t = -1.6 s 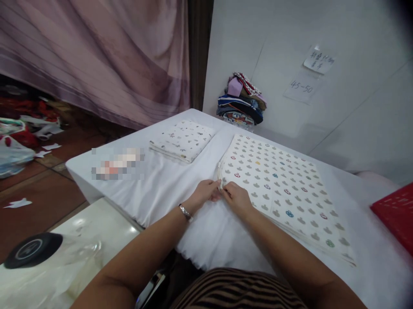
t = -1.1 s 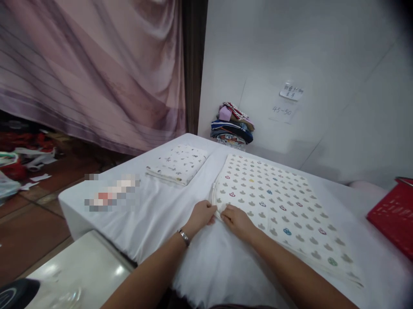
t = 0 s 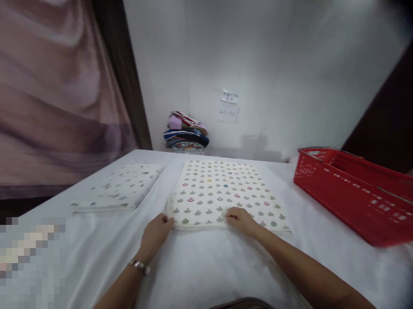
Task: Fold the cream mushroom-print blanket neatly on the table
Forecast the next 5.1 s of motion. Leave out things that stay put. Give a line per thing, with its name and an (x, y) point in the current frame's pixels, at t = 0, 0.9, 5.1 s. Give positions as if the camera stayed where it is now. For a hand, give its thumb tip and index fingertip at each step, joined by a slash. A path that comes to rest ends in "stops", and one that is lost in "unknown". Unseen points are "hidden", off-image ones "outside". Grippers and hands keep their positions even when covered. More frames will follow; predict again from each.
left hand: (171, 219)/(168, 225) (176, 219)/(179, 220) (171, 240)/(156, 225)
right hand: (229, 218)/(227, 223) (171, 215)/(174, 215) (281, 246)/(267, 239)

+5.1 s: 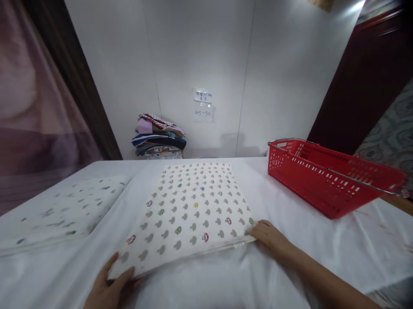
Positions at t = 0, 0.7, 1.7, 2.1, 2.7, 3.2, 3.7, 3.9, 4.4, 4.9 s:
left hand: (133, 266)/(117, 251) (137, 268)/(131, 258) (196, 257)/(197, 261) (199, 259)/(199, 259) (199, 251)/(198, 254) (195, 255)/(196, 256) (194, 253)/(195, 254) (195, 257)/(196, 258) stops
right hand: (257, 242)/(243, 239) (260, 240)/(249, 238) (234, 249)/(236, 256) (233, 254)/(231, 254) (231, 248)/(232, 251) (230, 249)/(232, 252) (229, 250)/(232, 255) (229, 252)/(233, 257) (233, 249)/(228, 250) (240, 247)/(230, 247)

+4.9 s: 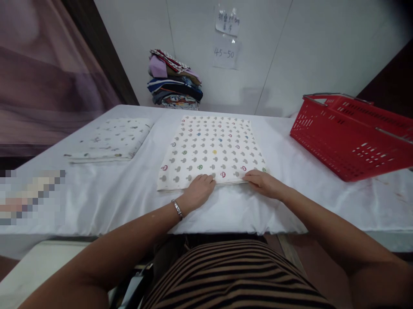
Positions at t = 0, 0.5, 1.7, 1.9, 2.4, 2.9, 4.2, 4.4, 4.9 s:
left hand: (210, 185)/(212, 187) (210, 189)/(213, 188) (160, 187)/(162, 186) (163, 190)/(163, 187) (156, 186)/(161, 186) (158, 190)/(161, 192) (154, 195)/(157, 193) (154, 191)/(156, 188) (169, 191)/(174, 188)
right hand: (251, 183)/(241, 183) (243, 188)/(236, 187) (229, 186)/(220, 184) (229, 186)/(220, 184) (228, 187)/(221, 185) (229, 186)/(221, 185) (228, 189)/(221, 188) (226, 190)/(218, 188) (202, 190)/(201, 191)

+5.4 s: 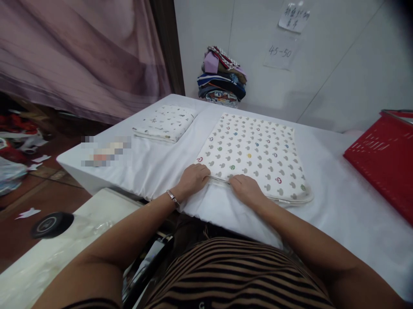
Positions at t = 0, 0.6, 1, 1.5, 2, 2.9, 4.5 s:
left hand: (208, 176)/(208, 177) (219, 182)/(216, 185) (215, 186)/(214, 189) (215, 186)/(216, 187) (215, 184)/(215, 185) (194, 186)/(195, 188) (202, 187)/(203, 187)

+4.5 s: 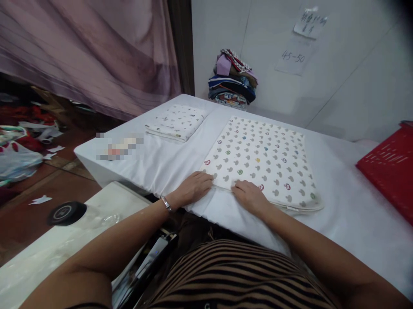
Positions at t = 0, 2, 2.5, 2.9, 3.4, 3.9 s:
cream mushroom-print blanket: (261, 154) (253, 155) (253, 150) (261, 143) (266, 142) (272, 145)
left hand: (210, 187)/(211, 187) (233, 107)/(230, 109) unknown
right hand: (235, 191)/(233, 191) (300, 131)/(303, 134) (300, 138)/(308, 139) (306, 162)/(310, 162) (314, 184)/(316, 177) (288, 184)/(282, 181)

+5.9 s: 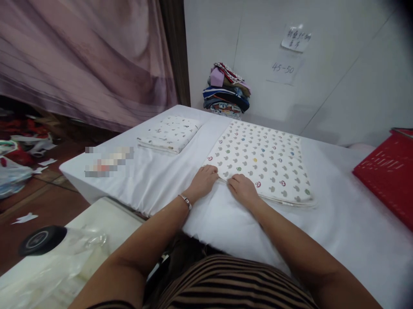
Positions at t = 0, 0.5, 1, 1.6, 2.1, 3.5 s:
left hand: (215, 178)/(218, 181) (215, 179)/(217, 179) (208, 177)/(212, 178) (204, 174)/(208, 175) (200, 176)/(206, 177) (196, 174)/(199, 172)
right hand: (229, 184)/(228, 184) (230, 182)/(228, 184) (223, 180)/(220, 178) (221, 177)/(216, 172) (216, 180)/(215, 180) (211, 179)/(206, 175)

